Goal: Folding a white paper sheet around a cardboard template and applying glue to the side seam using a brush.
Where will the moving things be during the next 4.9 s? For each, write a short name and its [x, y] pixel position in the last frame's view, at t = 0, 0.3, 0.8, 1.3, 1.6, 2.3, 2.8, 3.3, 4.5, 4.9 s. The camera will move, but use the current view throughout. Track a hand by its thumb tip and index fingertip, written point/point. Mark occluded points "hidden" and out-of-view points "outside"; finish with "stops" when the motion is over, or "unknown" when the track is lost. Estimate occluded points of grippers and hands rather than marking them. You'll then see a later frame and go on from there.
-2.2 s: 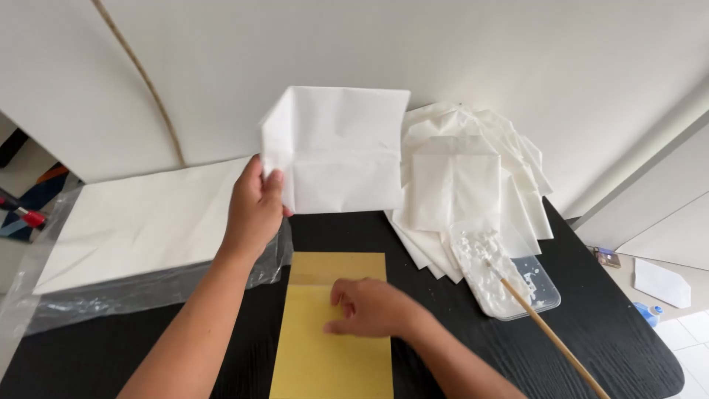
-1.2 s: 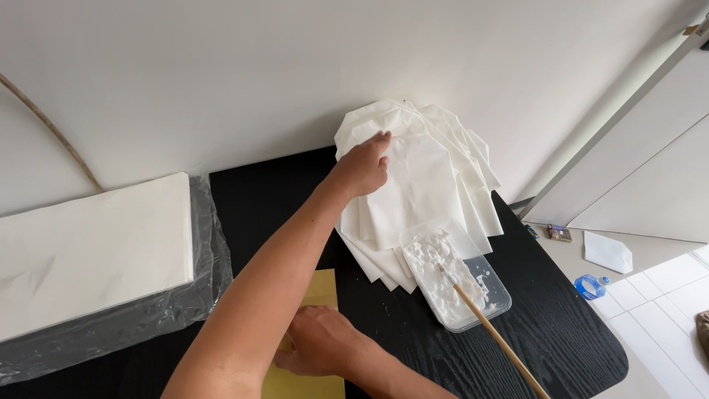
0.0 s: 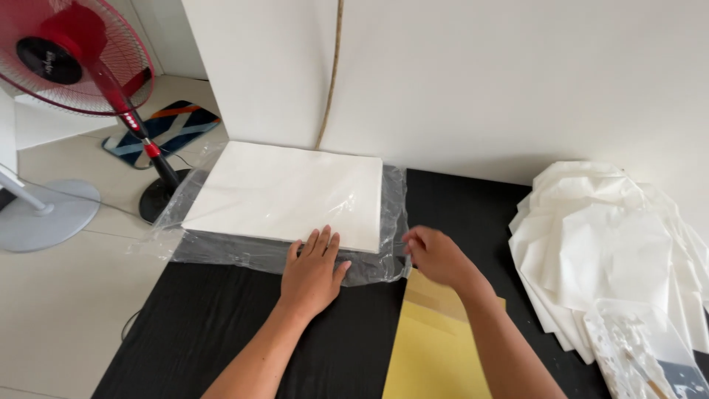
white paper sheet: [292, 194] [292, 194] [292, 194] [292, 194] [292, 194] [292, 194] [292, 194] [298, 197] [305, 199] [362, 199]
left hand: [349, 262]/[338, 237] [359, 261]/[334, 235] [377, 274]/[332, 232] stops
right hand: [412, 245]/[406, 252] [385, 231]/[384, 219] [371, 239]/[370, 234] [381, 232]/[375, 227] [377, 236]/[370, 228] [374, 245]/[371, 231] [361, 253]/[373, 225] [378, 235]/[380, 234] [378, 237]/[377, 227] [444, 226]/[446, 219]

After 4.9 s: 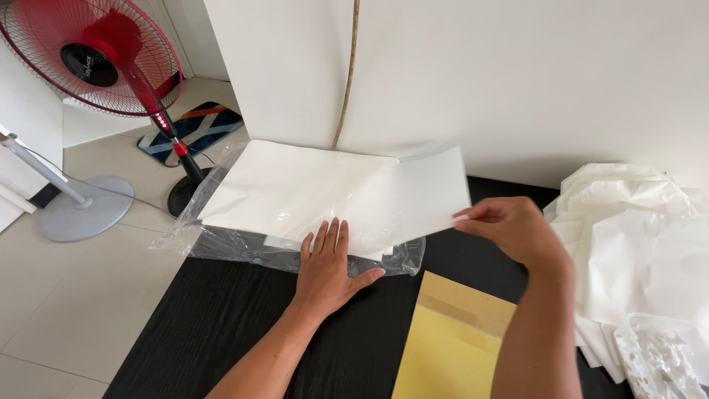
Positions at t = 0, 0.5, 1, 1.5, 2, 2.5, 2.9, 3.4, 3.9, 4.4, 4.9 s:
white paper sheet: [371, 197] [568, 181] [654, 340] outside outside outside outside outside stops
yellow cardboard template: [458, 349] [458, 349] [458, 349] [458, 349] [465, 392] [474, 384] [429, 372] [431, 367] [442, 373] stops
left hand: [384, 271]/[345, 225] [387, 286]/[355, 225] [394, 322]/[402, 299] outside/[263, 375] unknown
right hand: [456, 227]/[458, 220] [620, 255]/[653, 251] outside outside outside outside outside outside outside outside outside

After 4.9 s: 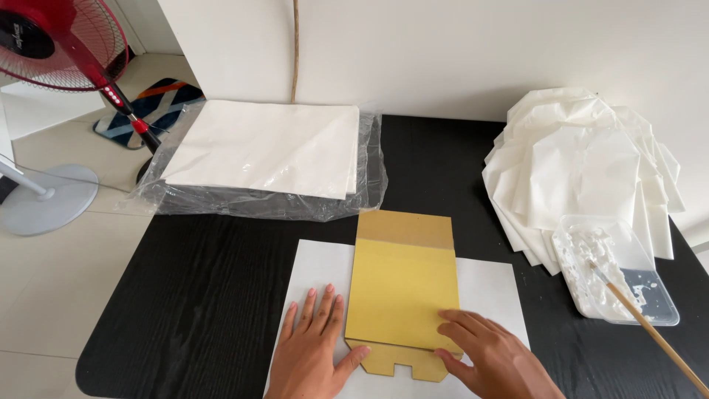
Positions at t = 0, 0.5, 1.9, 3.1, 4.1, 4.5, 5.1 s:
yellow cardboard template: [403, 294] [397, 290] [411, 271] stops
left hand: [367, 349]/[341, 297] [368, 349]/[345, 298] [365, 344]/[346, 291] [371, 346]/[351, 292] [324, 270]/[288, 253] [332, 265]/[312, 239] [333, 248]/[325, 220]
right hand: [438, 355]/[440, 333] [449, 328]/[435, 312] [458, 222]/[457, 232] [473, 217]/[465, 219] [423, 291]/[425, 264] [425, 293]/[424, 264] [425, 286]/[424, 256]

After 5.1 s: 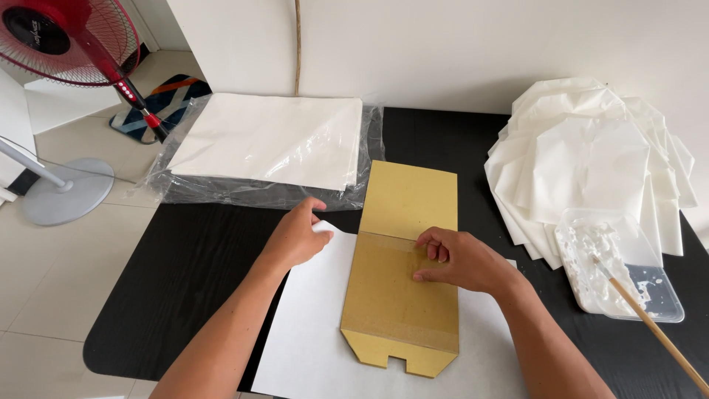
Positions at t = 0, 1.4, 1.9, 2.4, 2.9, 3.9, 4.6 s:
white paper sheet: [393, 321] [399, 315] [409, 321] [416, 321] [416, 322] [393, 317] [403, 316]
left hand: [330, 239]/[323, 211] [331, 243]/[313, 239] [354, 247]/[355, 255] [371, 275]/[370, 240] [389, 279]/[370, 230] [316, 233]/[316, 221] [337, 240]/[331, 212]
right hand: [421, 277]/[421, 248] [428, 252]/[455, 213] [429, 255]/[456, 214] [439, 250]/[460, 218] [482, 290]/[495, 258] [466, 307]/[477, 265] [485, 260]/[483, 258]

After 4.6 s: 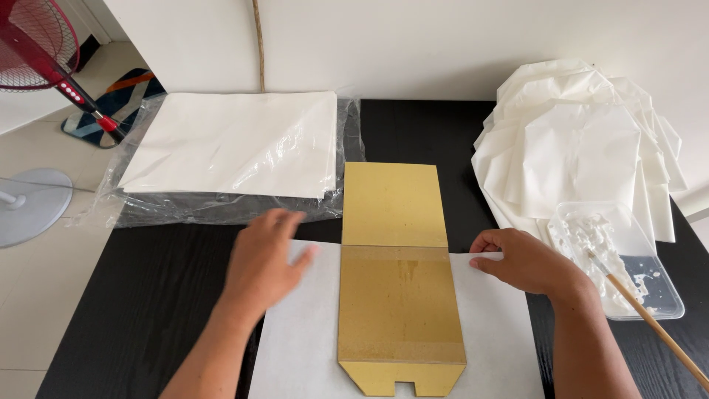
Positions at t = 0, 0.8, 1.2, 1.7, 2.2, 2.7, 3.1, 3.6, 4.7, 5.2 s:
left hand: [318, 254]/[310, 223] [375, 361]/[385, 279] [376, 361]/[385, 279] [378, 359]/[386, 277] [379, 354]/[385, 275] outside/[380, 276] outside/[380, 280] outside/[380, 277] outside/[376, 276] [338, 302]/[316, 235]
right hand: [479, 265]/[477, 261] [477, 258]/[477, 261] [477, 256]/[477, 258] [458, 271]/[462, 245] [447, 279]/[458, 246] [460, 262]/[471, 262] [463, 263]/[472, 266] [464, 262]/[476, 268] [460, 261]/[465, 243] [421, 288]/[420, 233]

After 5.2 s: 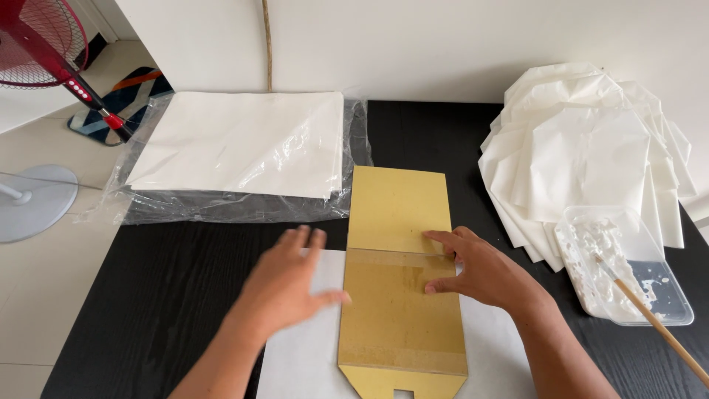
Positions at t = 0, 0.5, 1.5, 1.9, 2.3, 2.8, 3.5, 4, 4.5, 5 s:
white paper sheet: [399, 336] [395, 335] [422, 339] [429, 339] [433, 340] [434, 342] [441, 327] [441, 311] stops
yellow cardboard template: [401, 280] [401, 280] [401, 280] [401, 280] [401, 280] [401, 280] [414, 262] [418, 247] stops
left hand: [343, 302]/[322, 234] [333, 269]/[314, 259] [361, 265]/[366, 273] [380, 322]/[382, 268] [396, 303]/[385, 261] [404, 313]/[386, 289] [442, 350]/[403, 270] [440, 331]/[409, 256] [433, 378]/[411, 300] outside/[408, 371]
right hand: [426, 290]/[426, 234] [425, 294]/[432, 235] [427, 297]/[430, 236] [426, 294]/[425, 235] [427, 294]/[425, 235] [429, 293]/[426, 236] [424, 268]/[438, 222] [418, 244]/[440, 220] [419, 230]/[446, 238] [417, 224]/[449, 243]

